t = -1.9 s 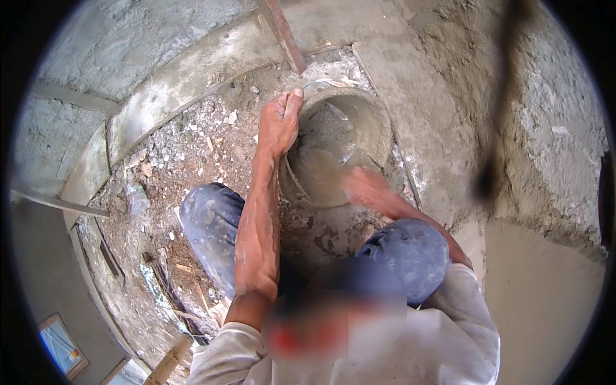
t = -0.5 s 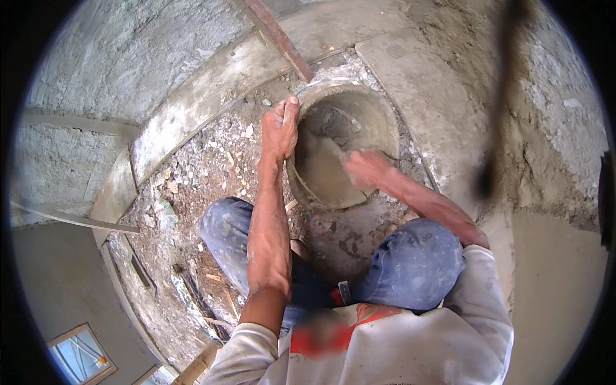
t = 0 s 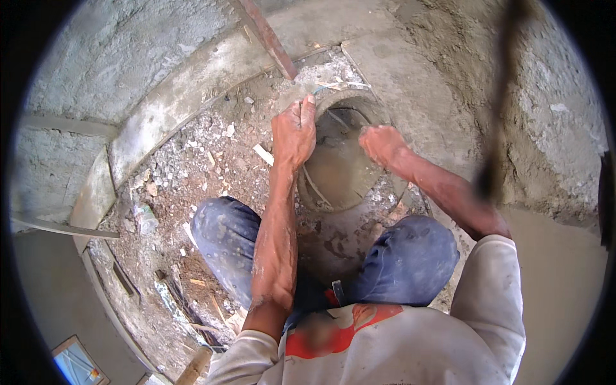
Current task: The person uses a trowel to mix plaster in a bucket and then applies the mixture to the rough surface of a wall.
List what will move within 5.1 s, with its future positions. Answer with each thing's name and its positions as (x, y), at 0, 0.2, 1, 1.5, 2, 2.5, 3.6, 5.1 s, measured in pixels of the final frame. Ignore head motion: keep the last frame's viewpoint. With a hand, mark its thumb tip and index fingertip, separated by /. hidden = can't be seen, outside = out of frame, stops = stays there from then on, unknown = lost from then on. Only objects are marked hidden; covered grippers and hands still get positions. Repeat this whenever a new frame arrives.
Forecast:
plaster-coated bucket with wire handle: (345, 151) (334, 151) (316, 139) (302, 129) stops
steel trowel with wooden handle: (346, 123) (341, 128) (309, 137) (402, 146) (423, 362) outside outside outside
left hand: (310, 98)/(306, 116) (295, 103)/(297, 119) (257, 108)/(267, 120) (230, 110)/(231, 122) (222, 238)/(214, 219) (229, 302)/(232, 264) outside outside
right hand: (372, 146)/(369, 145) (372, 156)/(373, 155) (321, 142)/(313, 153) (405, 191)/(407, 186) outside outside outside outside

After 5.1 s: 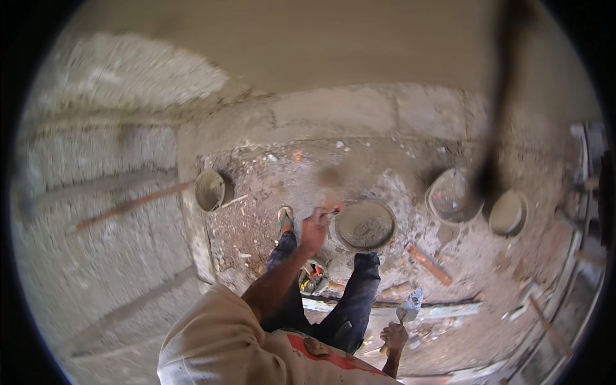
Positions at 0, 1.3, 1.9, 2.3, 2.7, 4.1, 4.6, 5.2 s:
steel trowel with wooden handle: (410, 307) (359, 310) (356, 336) (369, 324) hidden (212, 213) (216, 169) (247, 140)
small clear and red plastic cup: (332, 208) (295, 207) (331, 238) (402, 214) (463, 190) (463, 190) hidden hidden
left hand: (328, 216)/(327, 211) (255, 237)/(257, 231) (328, 272)/(325, 264) (359, 287)/(360, 276) (380, 295)/(401, 271) (213, 241)/(219, 245) (212, 218)/(217, 221) (184, 188)/(191, 191)
right hand: (392, 323)/(391, 325) (347, 323)/(348, 323) (337, 345)/(337, 345) (351, 331)/(349, 333) (362, 315)/(358, 316) (214, 229)/(224, 234) (220, 177)/(226, 180) (253, 150)/(256, 150)

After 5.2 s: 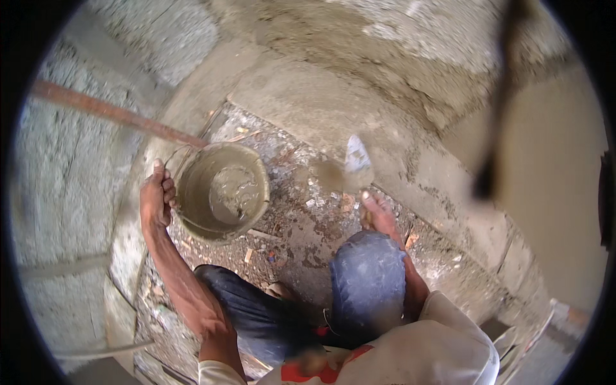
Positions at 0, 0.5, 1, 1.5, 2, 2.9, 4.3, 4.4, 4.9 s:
plaster-coated bucket with wire handle: (221, 191) (258, 192) (271, 176) (316, 183) (316, 184) (319, 195) (322, 184) (321, 183) (328, 188)
steel trowel with wooden handle: (359, 167) (373, 195) (331, 156) (318, 162) (321, 179) (332, 199) (328, 186) (321, 195) (336, 182)
left hand: (158, 161)/(169, 178) (182, 141)/(200, 156) (209, 167)/(212, 175) (270, 152)/(269, 167) (269, 151)/(269, 159) (276, 158)/(278, 160) (280, 145)/(279, 145) (276, 145)/(275, 147) (291, 149)/(290, 148)
right hand: (364, 196)/(359, 195) (374, 227)/(369, 230) (365, 195)/(372, 184) (337, 183)/(338, 174) (351, 196)/(353, 195) (340, 212)/(349, 209) (338, 198)/(344, 193) (339, 211)/(344, 209) (352, 194)/(357, 192)

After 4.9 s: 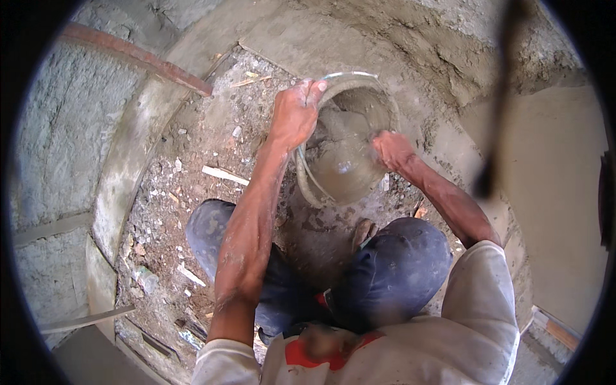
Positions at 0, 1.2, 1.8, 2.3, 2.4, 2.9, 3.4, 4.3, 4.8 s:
plaster-coated bucket with wire handle: (347, 141) (346, 138) (310, 132) (320, 132) (330, 130) (359, 144) (361, 143) (334, 131) (360, 138)
steel trowel with wooden handle: (356, 137) (331, 166) (312, 131) (536, 77) (522, 103) (367, 138) (334, 165) (479, 109) (432, 129)
left hand: (322, 83)/(317, 86) (312, 78)/(305, 85) (242, 90)/(251, 95) (253, 86)/(258, 96) (275, 75)/(277, 85) (342, 84)/(331, 94) (338, 82)/(331, 96) (274, 70)/(278, 85) (336, 72)/(328, 87)
right hand: (372, 152)/(377, 151) (353, 185)/(357, 175) (357, 157)/(358, 150) (531, 107)/(525, 115) (526, 137)/(519, 143) (388, 156)/(390, 149) (357, 181)/(359, 171) (507, 138)/(497, 139) (452, 166)/(453, 155)

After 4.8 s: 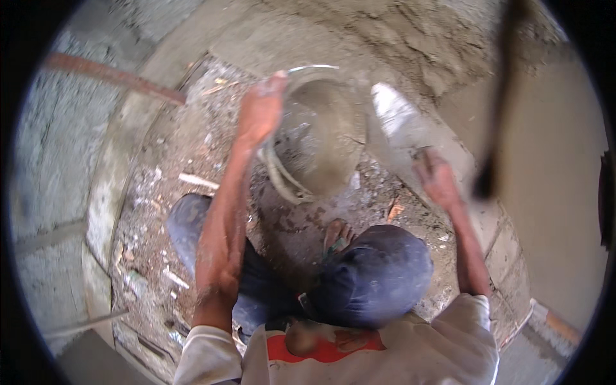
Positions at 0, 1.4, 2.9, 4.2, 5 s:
plaster-coated bucket with wire handle: (315, 138) (287, 137) (305, 153) (283, 139) (309, 134)
steel trowel with wooden handle: (398, 121) (285, 141) (327, 137) (277, 107) (334, 131)
left hand: (280, 74)/(280, 89) (224, 90)/(234, 94) (273, 97)/(274, 105) (217, 100)/(230, 107) (270, 76)/(271, 96)
right hand: (422, 159)/(424, 147) (333, 168)/(336, 153) (351, 166)/(348, 161) (339, 135)/(344, 123) (365, 163)/(367, 154)

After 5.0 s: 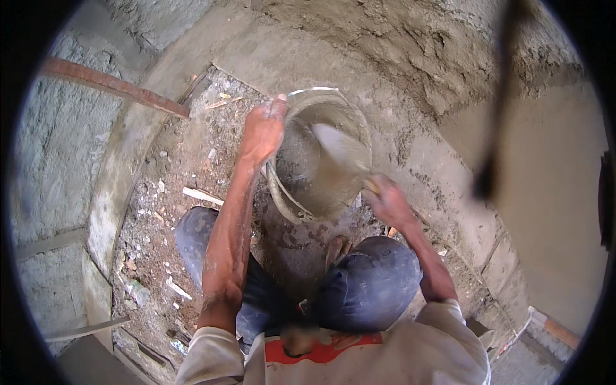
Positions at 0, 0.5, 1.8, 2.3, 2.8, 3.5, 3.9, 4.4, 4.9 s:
plaster-coated bucket with wire handle: (319, 157) (314, 177) (272, 159) (244, 151) (287, 152) (289, 158) (294, 159) (305, 156) (264, 130)
steel trowel with wooden handle: (342, 152) (339, 155) (272, 168) (421, 80) (300, 127) (321, 143) (316, 166) (288, 161) (260, 145)
left hand: (283, 96)/(282, 115) (289, 125)/(291, 131) (199, 132)/(208, 148) (181, 128)/(193, 147) (235, 108)/(242, 115) (250, 115)/(253, 126) (279, 134)/(276, 142) (243, 119)/(256, 136) (178, 127)/(200, 136)
right hand: (371, 185)/(373, 176) (353, 187)/(355, 180) (313, 189)/(316, 178) (430, 112)/(426, 122) (316, 163)/(313, 146) (328, 170)/(325, 162) (333, 179)/(335, 173) (311, 188)/(310, 175) (300, 178)/(311, 160)

